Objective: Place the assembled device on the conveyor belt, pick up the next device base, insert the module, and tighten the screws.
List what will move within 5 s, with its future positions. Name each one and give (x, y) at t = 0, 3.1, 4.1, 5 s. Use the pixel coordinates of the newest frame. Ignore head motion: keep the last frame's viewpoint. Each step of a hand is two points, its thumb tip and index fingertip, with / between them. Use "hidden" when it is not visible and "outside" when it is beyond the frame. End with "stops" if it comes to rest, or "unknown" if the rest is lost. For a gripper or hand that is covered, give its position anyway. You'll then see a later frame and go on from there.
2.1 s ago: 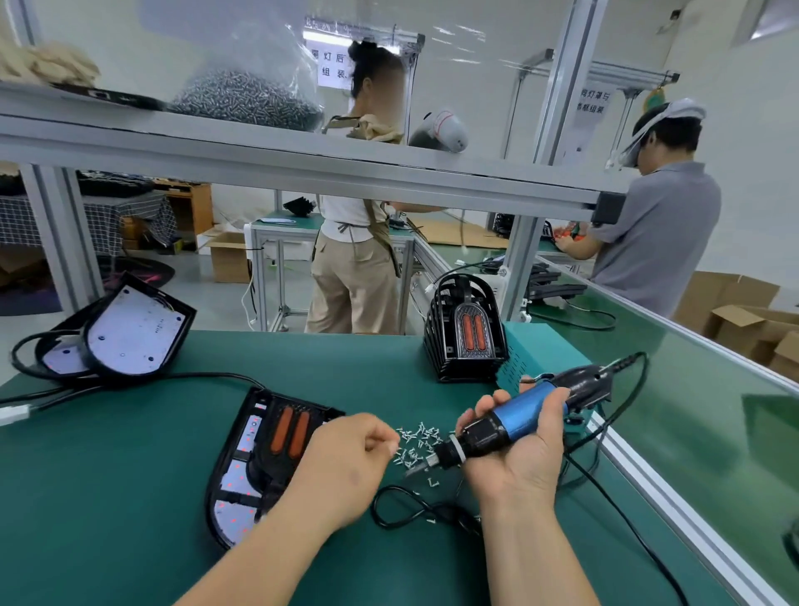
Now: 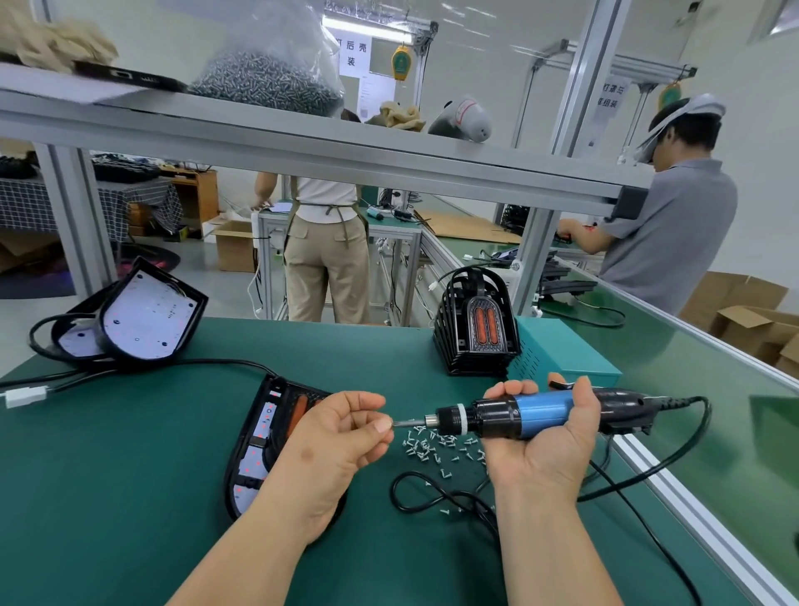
blue and black electric screwdriver: (543, 412) (529, 389) (436, 352) (444, 354)
black tail light with orange strips and cable: (282, 452) (340, 456) (315, 466) (311, 468)
left hand: (385, 424)/(384, 405) (349, 456)/(336, 414) (333, 458)/(320, 438) (332, 453)/(317, 433)
right hand: (573, 391)/(548, 386) (535, 346)/(529, 352) (412, 321)/(428, 325) (426, 321)/(439, 334)

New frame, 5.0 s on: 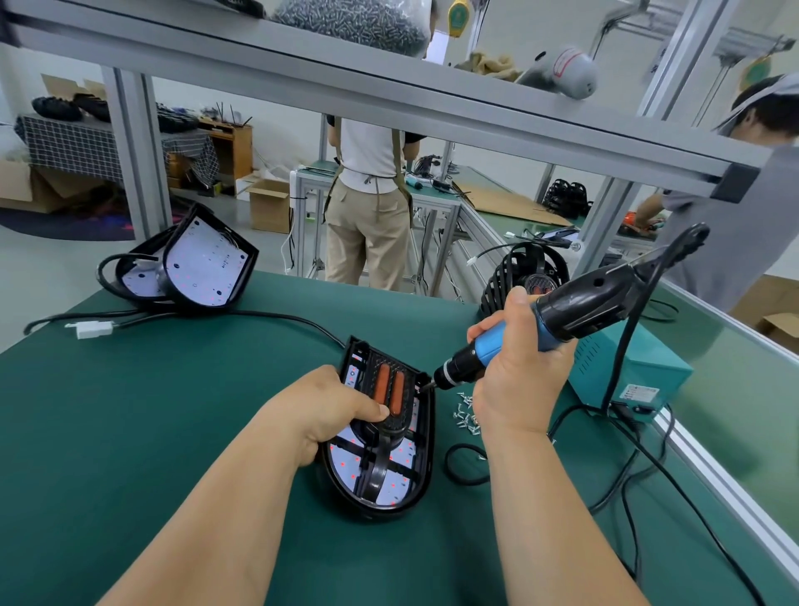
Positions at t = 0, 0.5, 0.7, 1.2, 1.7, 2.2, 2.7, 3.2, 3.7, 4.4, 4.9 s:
blue and black electric screwdriver: (527, 329) (527, 328) (531, 332) (583, 402) (558, 419) (565, 419) (574, 417) (611, 419) (604, 417) (617, 411) (619, 410)
black tail light with orange strips and cable: (381, 429) (381, 428) (382, 429) (376, 402) (421, 406) stops
left hand: (394, 417)/(371, 395) (395, 416)/(371, 393) (392, 418)/(372, 394) (393, 386)/(362, 389) (448, 374)/(446, 374) (441, 401)/(457, 411) (453, 394)/(466, 402) (458, 372)/(463, 359) (461, 379)/(467, 367) (461, 380)/(466, 374) (457, 379)/(463, 374)
right hand: (513, 291)/(520, 307) (512, 290)/(521, 304) (523, 292)/(532, 303) (618, 359)/(593, 374) (564, 372)/(548, 394) (569, 375)/(555, 395) (585, 372)/(566, 389) (645, 386)/(620, 395) (640, 384)/(613, 394) (657, 373)/(630, 382) (659, 374)/(632, 384)

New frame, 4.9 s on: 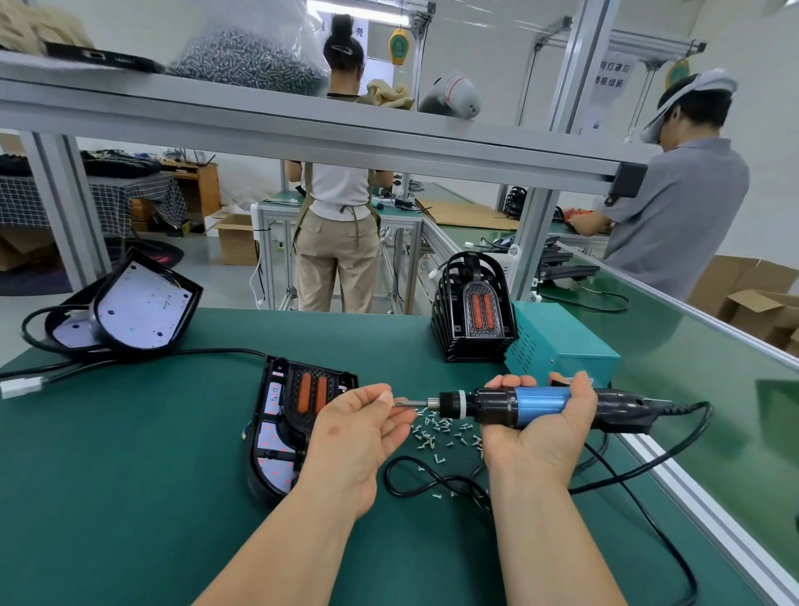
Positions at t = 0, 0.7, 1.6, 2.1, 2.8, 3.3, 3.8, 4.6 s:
left hand: (388, 393)/(392, 388) (388, 392)/(392, 393) (315, 345)/(315, 342) (370, 414)/(375, 407) (366, 439)/(355, 423) (343, 432)/(351, 424) (344, 427)/(360, 416) (379, 400)/(382, 408)

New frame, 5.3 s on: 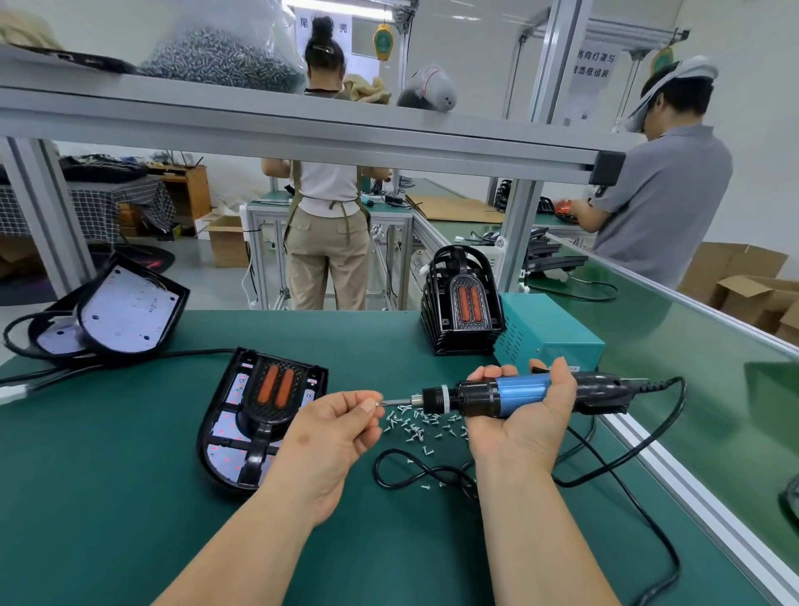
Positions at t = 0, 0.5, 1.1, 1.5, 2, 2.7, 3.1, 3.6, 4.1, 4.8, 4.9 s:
blue and black electric screwdriver: (524, 394) (520, 392) (519, 382) (516, 387) (526, 391) (428, 347) (405, 351) (366, 345) (315, 329) (327, 340) (328, 340)
black tail light with orange strips and cable: (263, 419) (263, 419) (263, 419) (263, 419) (256, 419) (266, 406) (258, 407) (252, 409) (256, 414) (250, 410) (250, 410)
small silver screw: (380, 404) (378, 408) (377, 415) (370, 414) (377, 403) (287, 424) (277, 430) (252, 432) hidden hidden hidden
left hand: (371, 403)/(380, 401) (369, 405)/(376, 404) (371, 407)/(377, 420) (410, 417)/(349, 364) (271, 435)/(270, 434) (291, 470)/(291, 388) (291, 467)/(291, 386) (292, 464)/(295, 387) (290, 464)/(303, 409) (292, 462)/(305, 403) (291, 461)/(305, 401)
right hand: (550, 352)/(529, 364) (545, 351)/(526, 362) (539, 341)/(524, 350) (539, 345)/(522, 357) (552, 350)/(532, 361) (422, 304)/(419, 314) (396, 312)/(400, 319) (357, 308)/(352, 308) (291, 300)/(300, 307) (314, 305)/(312, 316) (316, 305)/(313, 318)

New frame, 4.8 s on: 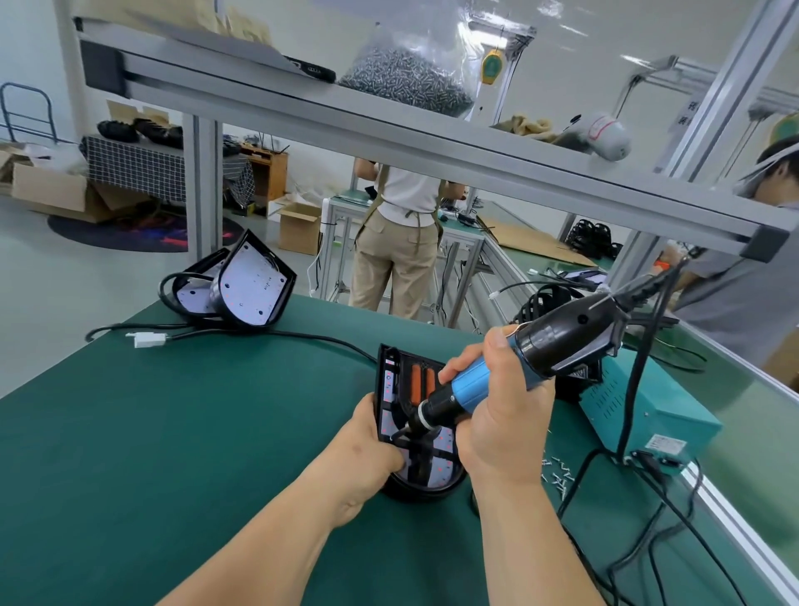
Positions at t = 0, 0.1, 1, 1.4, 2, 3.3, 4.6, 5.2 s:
blue and black electric screwdriver: (499, 369) (502, 369) (521, 390) (556, 418) (458, 409) (450, 404) stops
black tail light with orange strips and cable: (419, 419) (420, 419) (421, 419) (369, 390) (339, 348) (388, 382) (363, 409) (323, 365)
left hand: (392, 467)/(410, 412) (391, 466)/(412, 410) (398, 471)/(412, 410) (350, 440)/(363, 382) (329, 393)/(327, 337) (309, 342)/(322, 334) (354, 397)/(366, 375) (302, 348)/(310, 326)
right hand: (490, 332)/(487, 343) (491, 332)/(489, 344) (514, 346)/(512, 354) (590, 371)/(559, 386) (446, 419)/(444, 414) (433, 354)/(398, 369) unknown

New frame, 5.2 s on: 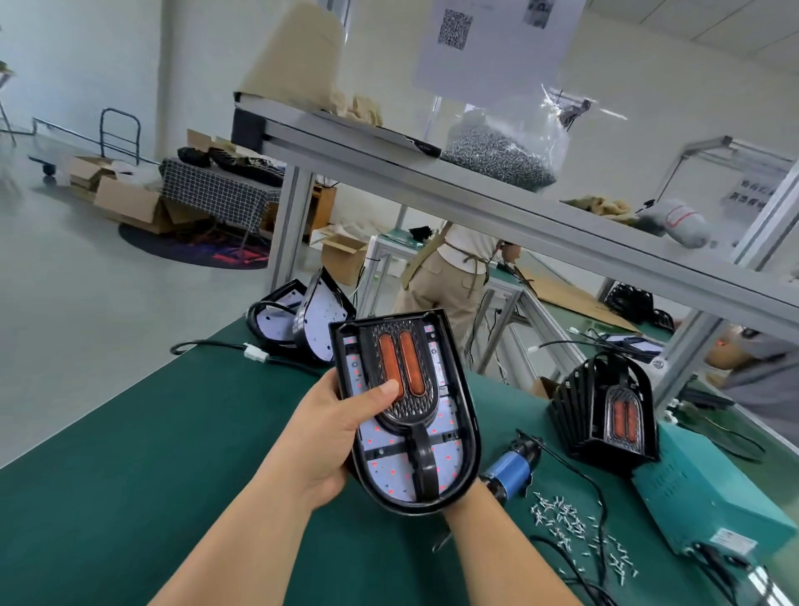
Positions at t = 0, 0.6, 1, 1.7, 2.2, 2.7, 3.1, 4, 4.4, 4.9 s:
black tail light with orange strips and cable: (407, 410) (406, 432) (404, 431) (403, 431) (408, 419) (419, 406) (396, 424) (426, 432) (450, 420) (445, 418)
left hand: (396, 392)/(394, 370) (399, 411)/(396, 386) (396, 414)/(391, 384) (394, 390)/(365, 415) (372, 383)/(373, 379) (385, 409)/(399, 399) (368, 427)/(378, 399) (408, 434)/(417, 401) (417, 426)/(438, 418) (405, 420)/(420, 403)

